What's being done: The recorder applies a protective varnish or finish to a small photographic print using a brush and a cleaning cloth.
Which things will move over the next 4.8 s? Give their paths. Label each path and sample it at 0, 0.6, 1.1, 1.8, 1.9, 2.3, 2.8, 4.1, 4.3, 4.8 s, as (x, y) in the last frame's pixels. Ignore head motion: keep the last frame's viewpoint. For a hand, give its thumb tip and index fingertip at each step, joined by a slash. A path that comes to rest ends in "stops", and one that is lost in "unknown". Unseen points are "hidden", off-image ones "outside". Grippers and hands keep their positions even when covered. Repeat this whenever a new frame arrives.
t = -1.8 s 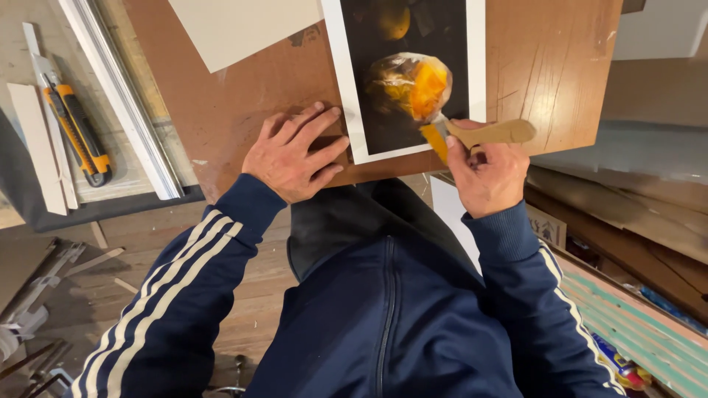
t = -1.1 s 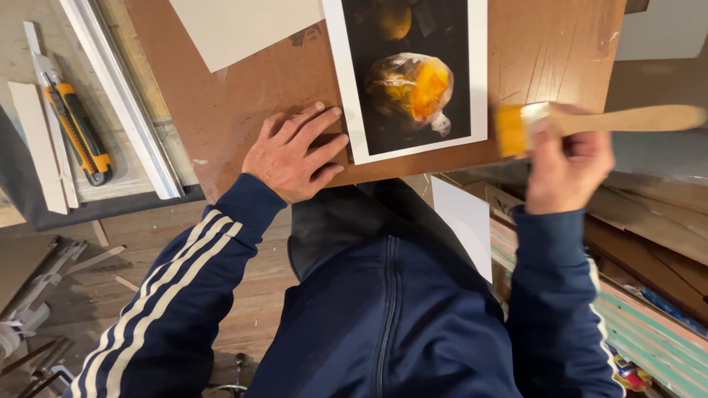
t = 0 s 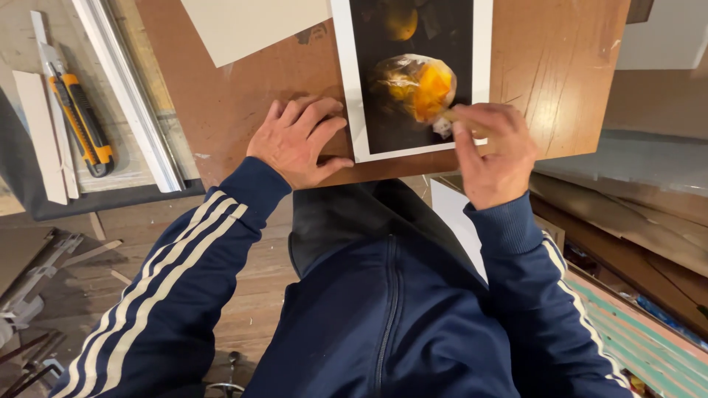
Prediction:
wooden brush with yellow bristles: (467, 123) (492, 138) (467, 149) (462, 146) (458, 148) (469, 144) (461, 140) (452, 144) (459, 138) (471, 129)
right hand: (454, 128)/(456, 114) (467, 145)/(480, 129) (451, 149)/(465, 135) (445, 149)/(448, 129) (443, 149)/(445, 125) (441, 138)/(454, 124) (431, 138)/(441, 122) (431, 141)/(441, 125) (432, 137)/(445, 122) (429, 134)/(449, 115)

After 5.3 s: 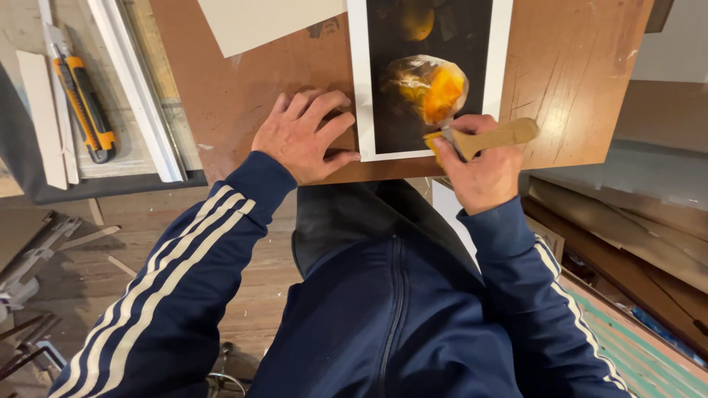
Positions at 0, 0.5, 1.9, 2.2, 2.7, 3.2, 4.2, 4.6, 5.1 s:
wooden brush with yellow bristles: (476, 142) (469, 140) (489, 149) (481, 150) (515, 140) (539, 132) (583, 158) (707, 143) outside
white-bordered photographic print: (428, 61) (428, 61) (428, 61) (428, 61) (428, 61) (434, 48) (499, 9) outside outside
left hand: (352, 156)/(348, 117) (352, 157)/(348, 118) (354, 156)/(348, 118) (353, 156)/(347, 118) (354, 155)/(349, 118) (368, 145)/(352, 96) (422, 63)/(434, 44) (568, 106)/(577, 55) (633, 184)/(639, 112)
right hand: (440, 140)/(461, 125) (434, 140)/(452, 124) (452, 141)/(468, 124) (445, 144)/(458, 130) (477, 137)/(479, 136) (518, 120)/(511, 112) (575, 128)/(554, 116) (700, 106)/(670, 95) outside

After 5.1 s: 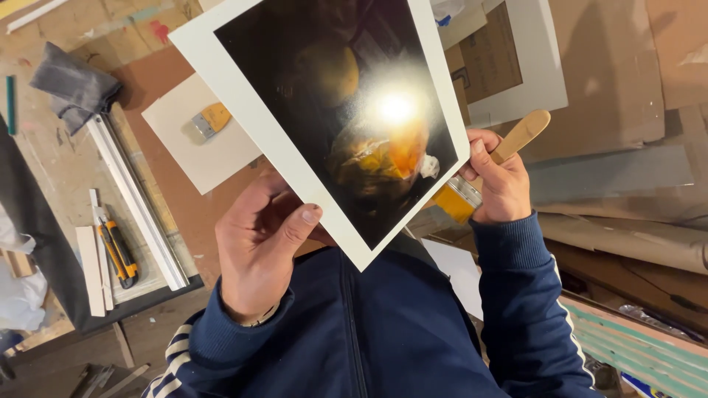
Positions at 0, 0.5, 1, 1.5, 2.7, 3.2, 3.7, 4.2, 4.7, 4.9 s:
wooden brush with yellow bristles: (490, 166) (478, 164) (475, 166) (500, 176) (448, 168) (438, 167) (460, 165) (490, 157) (488, 127) (491, 120)
white-bordered photographic print: (343, 111) (327, 108) (322, 108) (316, 105) (302, 126) (304, 130) (317, 136) (332, 137) (353, 143) (367, 148)
left hand: (311, 210)/(314, 183) (287, 203)/(291, 176) (280, 207)/(285, 177) (255, 194)/(258, 166) (309, 214)/(310, 200) (312, 212)/(313, 202) (327, 219)/(329, 200) (349, 222)/(353, 204) (384, 219)/(387, 209) (401, 221)/(402, 209)
right hand: (477, 142)/(459, 141) (465, 138)/(446, 138) (463, 141)/(446, 139) (487, 147)/(469, 140) (415, 156)/(408, 138) (410, 151)/(402, 138) (430, 152)/(423, 133) (458, 144)/(451, 127) (461, 118)/(448, 107) (466, 113)/(453, 104)

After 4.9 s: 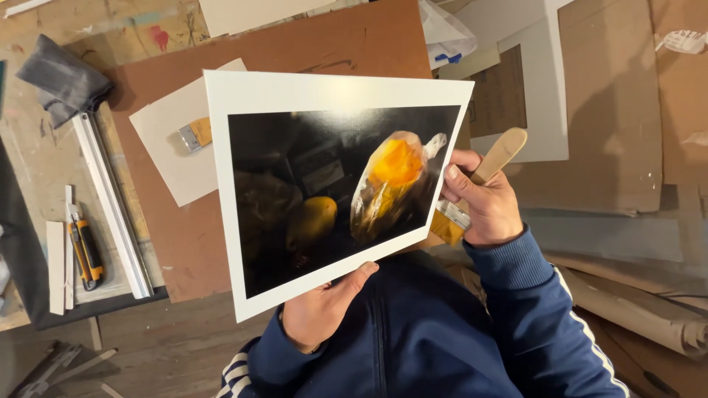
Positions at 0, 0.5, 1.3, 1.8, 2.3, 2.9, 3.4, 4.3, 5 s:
wooden brush with yellow bristles: (476, 182) (499, 182) (492, 186) (491, 193) (496, 199) (500, 208) (493, 216) (393, 280) (378, 338)
white-bordered photographic print: (345, 191) (348, 178) (343, 181) (339, 181) (341, 188) (341, 192) (340, 181) (210, 337) (204, 304)
left hand: (368, 273)/(372, 259) (380, 266)/(383, 255) (373, 268)/(375, 254) (365, 272)/(368, 257) (367, 277)/(369, 262) (371, 286)/(374, 272) (356, 281)/(359, 263) (275, 326)/(292, 308) (247, 265)/(264, 257)
right hand: (451, 171)/(440, 159) (471, 171)/(459, 159) (466, 174)/(456, 162) (464, 179)/(454, 167) (469, 186)/(458, 172) (472, 192)/(460, 179) (466, 197)/(451, 188) (362, 284)/(353, 280) (392, 334)/(398, 320)

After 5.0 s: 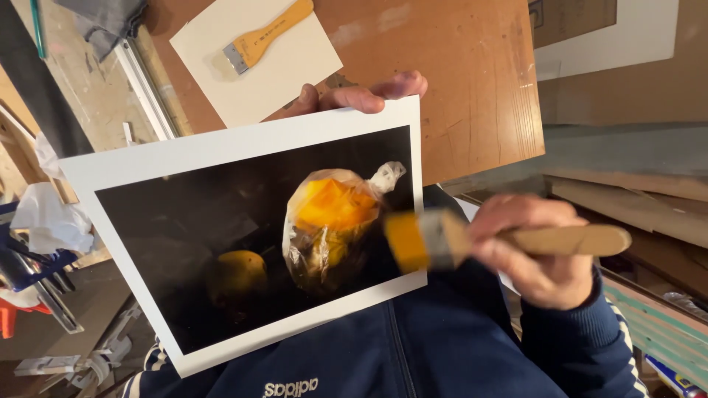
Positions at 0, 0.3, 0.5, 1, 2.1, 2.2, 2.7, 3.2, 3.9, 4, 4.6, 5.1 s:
wooden brush with yellow bristles: (500, 240) (592, 105) (482, 84) (554, 96) (452, 103) (439, 64) outside stops
white-bordered photographic print: (271, 234) (282, 234) (295, 229) (385, 168) (347, 117) stops
flat pointed wooden tool: (68, 191) (68, 191) (68, 191) (68, 191) (68, 191) (68, 191) (68, 191) (141, 184) (255, 174) (255, 182) (301, 170) (292, 187)
small torn white cloth: (48, 157) (48, 157) (48, 157) (48, 157) (48, 157) (48, 157) (48, 157) (28, 153) (150, 144) (131, 147) (229, 205) (45, 139)
left hand: (308, 195)/(324, 187) (318, 185)/(337, 178) (332, 192)/(361, 181) (305, 177)/(337, 159) (233, 159)/(227, 153) (204, 166)/(193, 161) (127, 187)/(117, 181) (41, 168)/(20, 166) (165, 153)/(159, 131) (135, 148)/(135, 131) (234, 214)/(247, 199) (60, 179)/(39, 175)
right hand: (504, 241)/(510, 226) (622, 97)/(591, 90) (498, 78)/(470, 72) (544, 103)/(537, 120) (435, 108)/(435, 106) (432, 75)/(420, 68) (318, 104)/(318, 87) (309, 139)/(312, 123) (225, 184)/(234, 170) (240, 192)/(246, 185) (257, 193)/(266, 190) (243, 210)/(253, 199)

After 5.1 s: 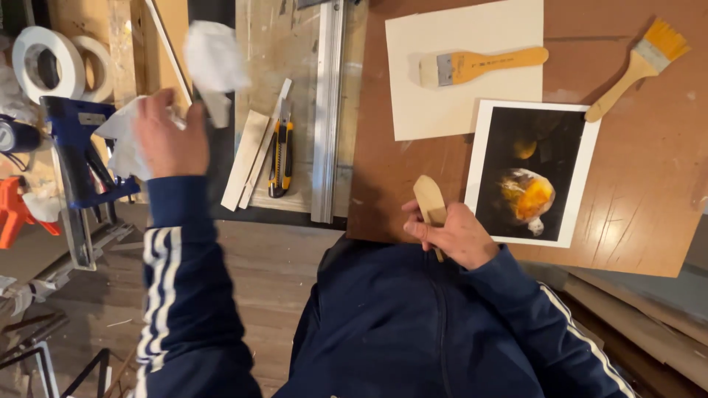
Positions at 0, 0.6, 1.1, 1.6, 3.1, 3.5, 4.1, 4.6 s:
flat pointed wooden tool: (431, 212) (440, 206) (443, 167) (470, 173) (475, 179) (468, 194) (474, 201) (481, 203)
small torn white cloth: (215, 61) (176, 29) stops
larger crumpled white cloth: (126, 138) (130, 109) (384, 175) (406, 183) (433, 179) (407, 176) (412, 182) (392, 175)
left hand: (204, 108)/(183, 94) (147, 139)/(138, 128) (368, 166)/(368, 143) (382, 158)/(384, 152) (414, 205)/(421, 178) (397, 233)/(406, 225) (353, 162)/(373, 147) (360, 159)/(355, 138)
right hand: (408, 224)/(407, 213) (418, 218)/(416, 211) (418, 186)/(419, 157) (440, 177)/(438, 180) (444, 189)/(450, 166) (457, 181)/(440, 178) (447, 205)/(448, 186) (452, 201)/(467, 203)

